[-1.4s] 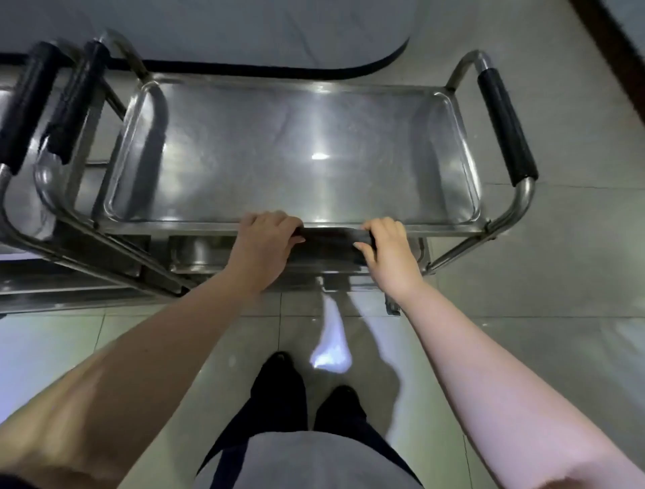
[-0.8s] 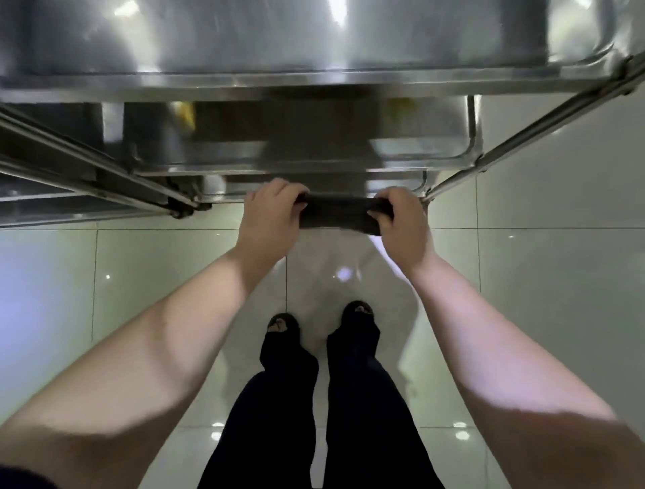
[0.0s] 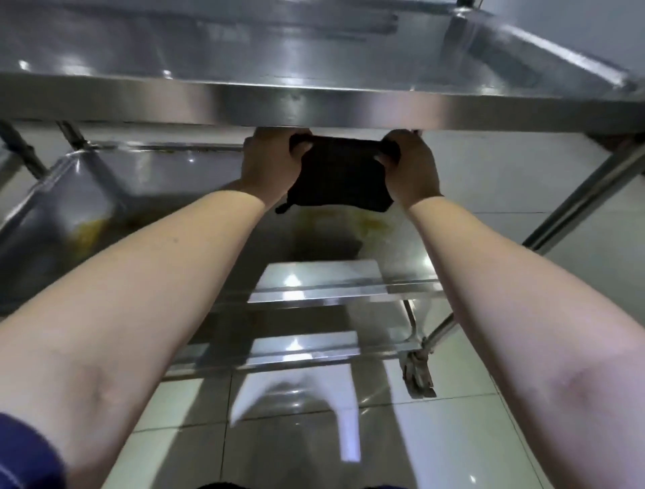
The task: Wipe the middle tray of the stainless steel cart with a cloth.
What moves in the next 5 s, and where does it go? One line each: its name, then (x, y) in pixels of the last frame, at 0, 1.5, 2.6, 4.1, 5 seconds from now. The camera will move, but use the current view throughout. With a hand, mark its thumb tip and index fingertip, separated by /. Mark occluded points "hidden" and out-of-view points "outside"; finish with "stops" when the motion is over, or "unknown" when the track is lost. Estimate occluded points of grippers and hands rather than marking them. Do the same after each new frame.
black cleaning cloth: (341, 173) (328, 221) (340, 185) (428, 244) (422, 253)
left hand: (304, 140)/(304, 136) (270, 209)/(268, 189) (275, 210)/(271, 187) (274, 210)/(270, 190) (265, 213)/(269, 194)
right hand: (382, 153)/(384, 148) (293, 218)/(303, 194) (306, 180)/(319, 162) (393, 243)/(411, 221) (391, 256)/(402, 229)

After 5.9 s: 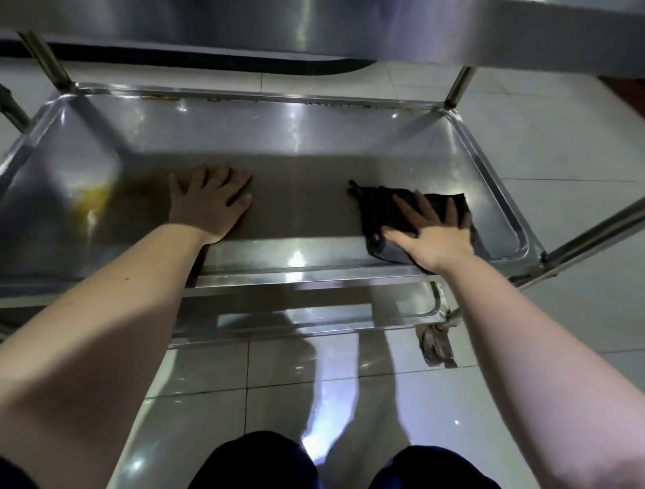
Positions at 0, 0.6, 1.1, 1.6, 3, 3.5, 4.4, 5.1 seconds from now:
black cleaning cloth: (417, 226) (383, 212) (311, 179) (321, 156) (316, 235) (260, 149) (247, 142) (229, 152)
left hand: (246, 194)/(246, 170) (247, 194)/(246, 171) (250, 193)/(247, 165) (252, 193)/(250, 166) (169, 193)/(166, 169) (168, 193)/(167, 166) (169, 188)/(165, 161) (163, 191)/(156, 160)
right hand: (384, 232)/(396, 198) (348, 214)/(363, 183) (270, 183)/(284, 154) (282, 155)/(297, 131) (269, 241)/(283, 203) (211, 149)/(233, 127) (198, 147)/(219, 124) (179, 148)/(204, 125)

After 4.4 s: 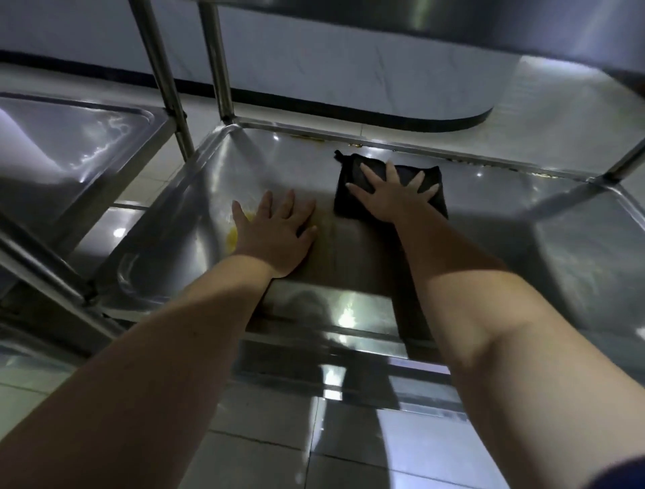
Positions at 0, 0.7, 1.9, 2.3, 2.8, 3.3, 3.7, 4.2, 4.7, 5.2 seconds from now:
black cleaning cloth: (390, 190) (371, 197) (382, 260) (479, 287) (497, 313) (385, 296) (383, 297) (341, 238) (293, 290) (304, 197)
left hand: (313, 224)/(311, 196) (305, 226)/(304, 194) (313, 223)/(305, 194) (316, 226)/(305, 197) (313, 230)/(302, 200) (322, 224)/(322, 190) (449, 304)/(426, 260) (402, 244)/(386, 208) (357, 295)/(342, 248) (354, 199)/(344, 168)
right hand: (344, 187)/(362, 167) (327, 186)/(350, 166) (332, 265)/(352, 228) (420, 283)/(446, 250) (446, 315)/(466, 272) (346, 301)/(362, 258) (458, 294)/(457, 261) (436, 305)/(438, 269) (373, 226)/(383, 193) (365, 232)/(374, 205)

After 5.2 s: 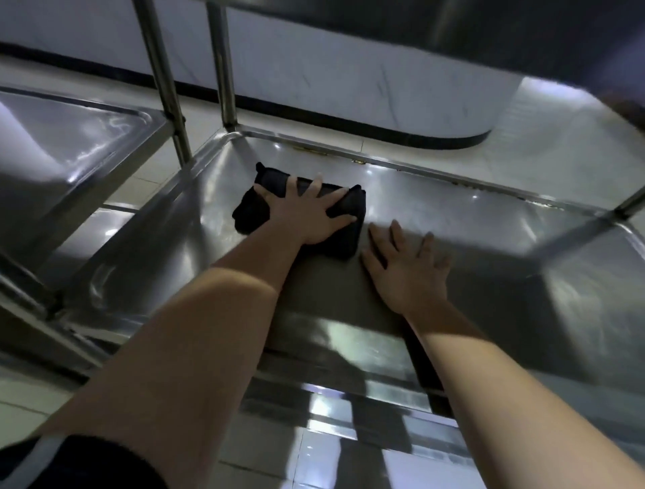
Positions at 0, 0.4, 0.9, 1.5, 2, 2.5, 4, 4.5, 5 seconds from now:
black cleaning cloth: (302, 211) (287, 239) (223, 296) (242, 196) (205, 246) (230, 208) (241, 311) (356, 344) (187, 289)
left hand: (354, 215)/(345, 183) (342, 248)/(334, 209) (289, 310)/(283, 254) (291, 204)/(281, 171) (263, 254)/(257, 209) (283, 216)/(272, 180) (307, 338)/(281, 269) (451, 388)/(408, 307) (266, 295)/(231, 241)
right hand: (364, 251)/(374, 223) (364, 251)/(375, 224) (334, 220)/(345, 184) (308, 229)/(312, 203) (307, 227)/(312, 202) (306, 234)/(312, 208) (397, 280)/(407, 253) (406, 283)/(410, 253) (397, 290)/(406, 259)

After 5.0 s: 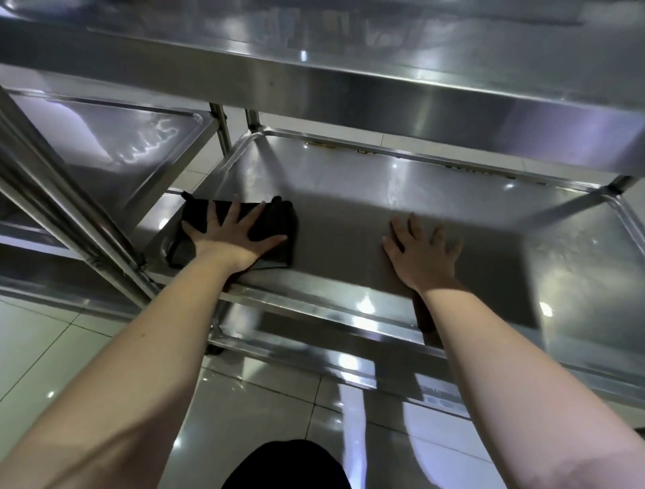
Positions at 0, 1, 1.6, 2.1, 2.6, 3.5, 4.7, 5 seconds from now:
black cleaning cloth: (234, 234) (257, 221) (333, 254) (345, 268) (430, 290) (467, 283) (496, 415) (518, 350)
left hand: (285, 237)/(262, 204) (305, 229)/(293, 194) (390, 275)/(372, 229) (399, 294)/(379, 245) (501, 321)/(475, 270) (431, 274)/(438, 252) (485, 392)/(477, 378) (501, 349)/(495, 335)
right hand: (384, 239)/(394, 218) (385, 238)/(396, 217) (474, 275)/(483, 253) (476, 274)/(483, 252) (504, 272)/(499, 255) (524, 278)/(510, 255) (530, 414)/(528, 406) (549, 357)/(543, 342)

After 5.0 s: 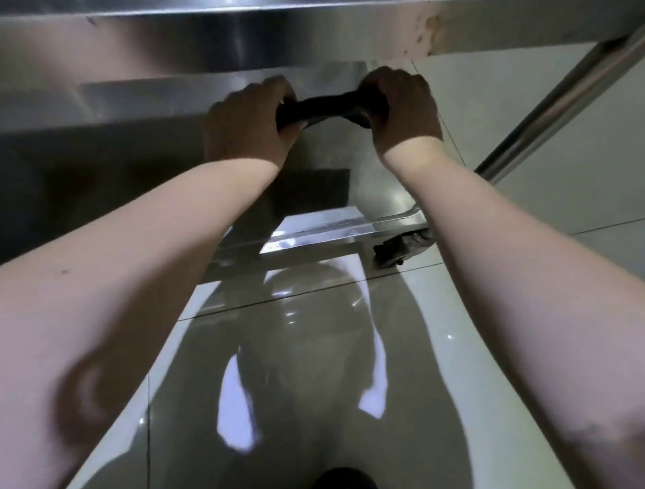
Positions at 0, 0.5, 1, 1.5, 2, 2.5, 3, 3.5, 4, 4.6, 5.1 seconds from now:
black cleaning cloth: (331, 108) (326, 198) (380, 183) (286, 194) (275, 121) (292, 193) (293, 118) (257, 127) (299, 161) (300, 198) (366, 196)
left hand: (301, 112)/(291, 97) (243, 178)/(237, 155) (221, 184)/(210, 153) (213, 182)/(205, 154) (214, 182)/(204, 151) (216, 187)/(207, 156) (212, 181)/(202, 150) (213, 184)/(200, 153) (213, 185)/(202, 153) (212, 187)/(202, 156) (216, 188)/(206, 158)
right hand: (371, 98)/(362, 84) (323, 184)/(333, 173) (328, 172)/(347, 141) (243, 212)/(245, 173) (231, 138)/(242, 109) (254, 209)/(256, 172) (258, 131)/(266, 103) (218, 148)/(220, 117) (264, 180)/(269, 146) (265, 219)/(271, 178) (333, 215)/(343, 177)

